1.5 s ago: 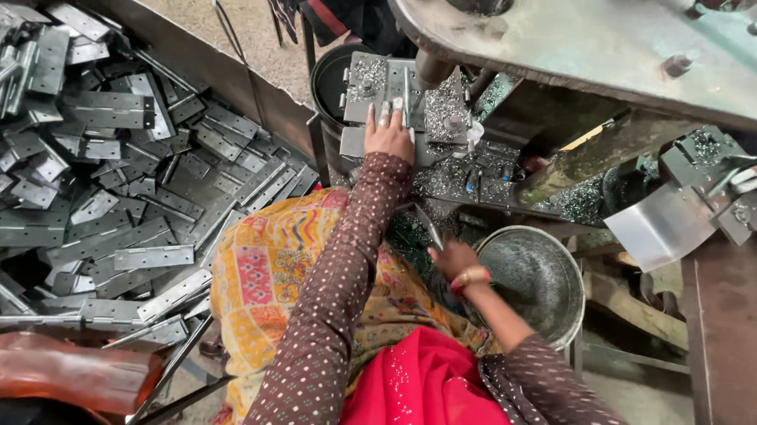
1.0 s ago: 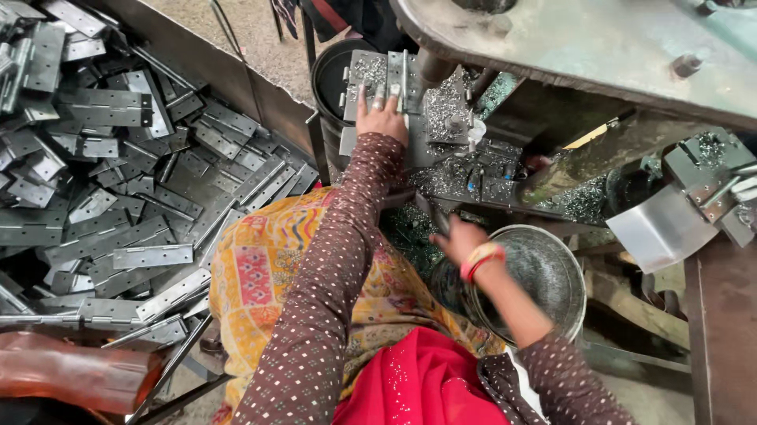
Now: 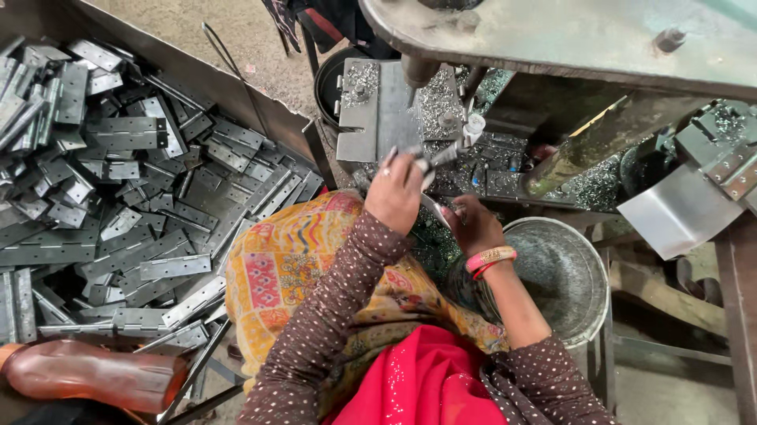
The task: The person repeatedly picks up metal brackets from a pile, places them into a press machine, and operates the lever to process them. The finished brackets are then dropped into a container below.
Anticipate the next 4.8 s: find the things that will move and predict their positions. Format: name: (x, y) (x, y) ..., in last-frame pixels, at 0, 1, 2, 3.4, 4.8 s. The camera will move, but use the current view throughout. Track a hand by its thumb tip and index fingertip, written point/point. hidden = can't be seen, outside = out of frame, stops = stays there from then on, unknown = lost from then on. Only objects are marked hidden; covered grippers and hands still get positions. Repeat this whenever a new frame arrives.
steel hinge bracket: (433, 159) (405, 132) (400, 113) (397, 81) (401, 83)
steel hinge bracket: (175, 267) (175, 267) (175, 267) hidden (192, 266)
metal machine lever: (442, 215) (443, 214) (437, 229) (455, 231) (455, 209)
left hand: (418, 175)/(416, 167) (412, 164)/(398, 162) (401, 150)/(396, 153) (400, 140)/(400, 122) (190, 276)/(193, 266)
right hand: (446, 209)/(460, 203) (441, 214)/(455, 212) (438, 243)/(454, 240) (446, 244)/(466, 234) (453, 229)/(472, 224)

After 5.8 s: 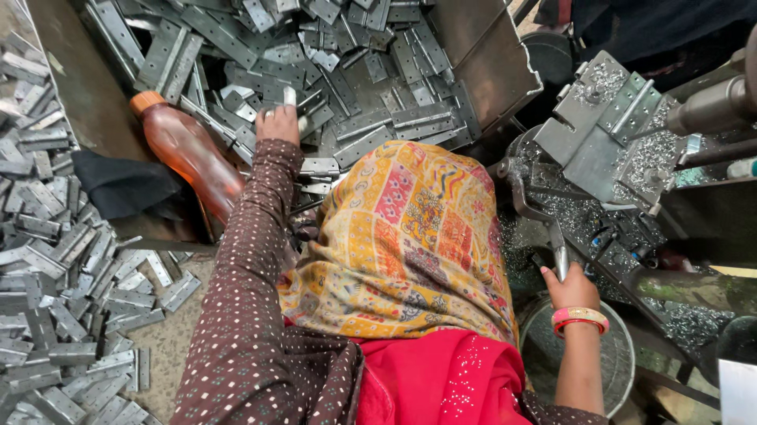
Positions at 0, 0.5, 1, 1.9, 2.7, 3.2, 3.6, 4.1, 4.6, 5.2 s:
steel hinge bracket: (632, 107) (632, 107) (632, 107) (647, 96) hidden hidden hidden hidden hidden hidden
steel hinge bracket: (287, 116) (458, 94) (622, 187) (635, 152) (645, 136) (661, 117) (658, 130) (613, 195) (599, 159) (615, 155)
metal machine lever: (559, 253) (547, 268) (550, 257) (548, 258) (525, 259) (523, 260) (557, 254) (559, 266) (569, 270) (524, 255)
left hand: (289, 119)/(290, 113) (432, 96)/(434, 73) (576, 211)/(560, 191) (575, 177)/(569, 168) (580, 170)/(573, 167) (582, 155)/(576, 154) (573, 172)/(570, 168) (596, 214)/(601, 205) (574, 176)/(551, 158) (569, 181)/(563, 168)
right hand: (545, 268)/(563, 278) (531, 272)/(551, 278) (533, 269)/(555, 273) (530, 269)/(550, 275) (514, 275)/(527, 283) (516, 274)/(532, 278) (551, 260)/(570, 265) (576, 259)/(598, 260) (580, 263)/(599, 264) (515, 268)/(534, 273)

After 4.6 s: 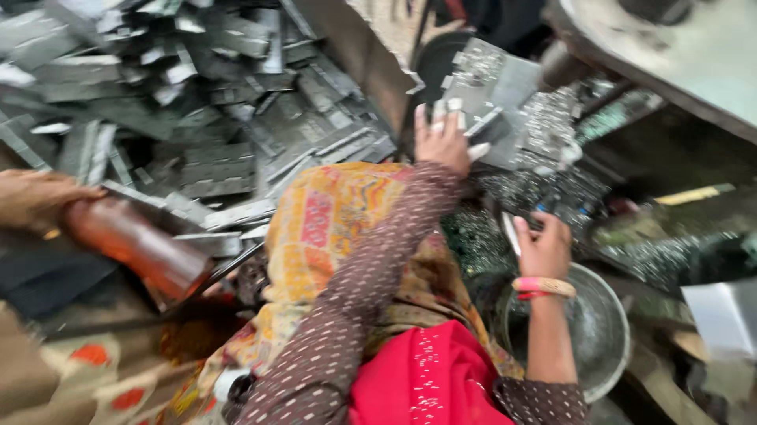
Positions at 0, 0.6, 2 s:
steel hinge bracket: (478, 128) (490, 122) (506, 95)
metal machine lever: (512, 234) (479, 233) (484, 230)
left hand: (483, 148)/(459, 138) (482, 154)/(475, 144) (491, 144)/(485, 144)
right hand: (518, 224)/(536, 220) (474, 248)/(494, 246) (478, 253)/(494, 254)

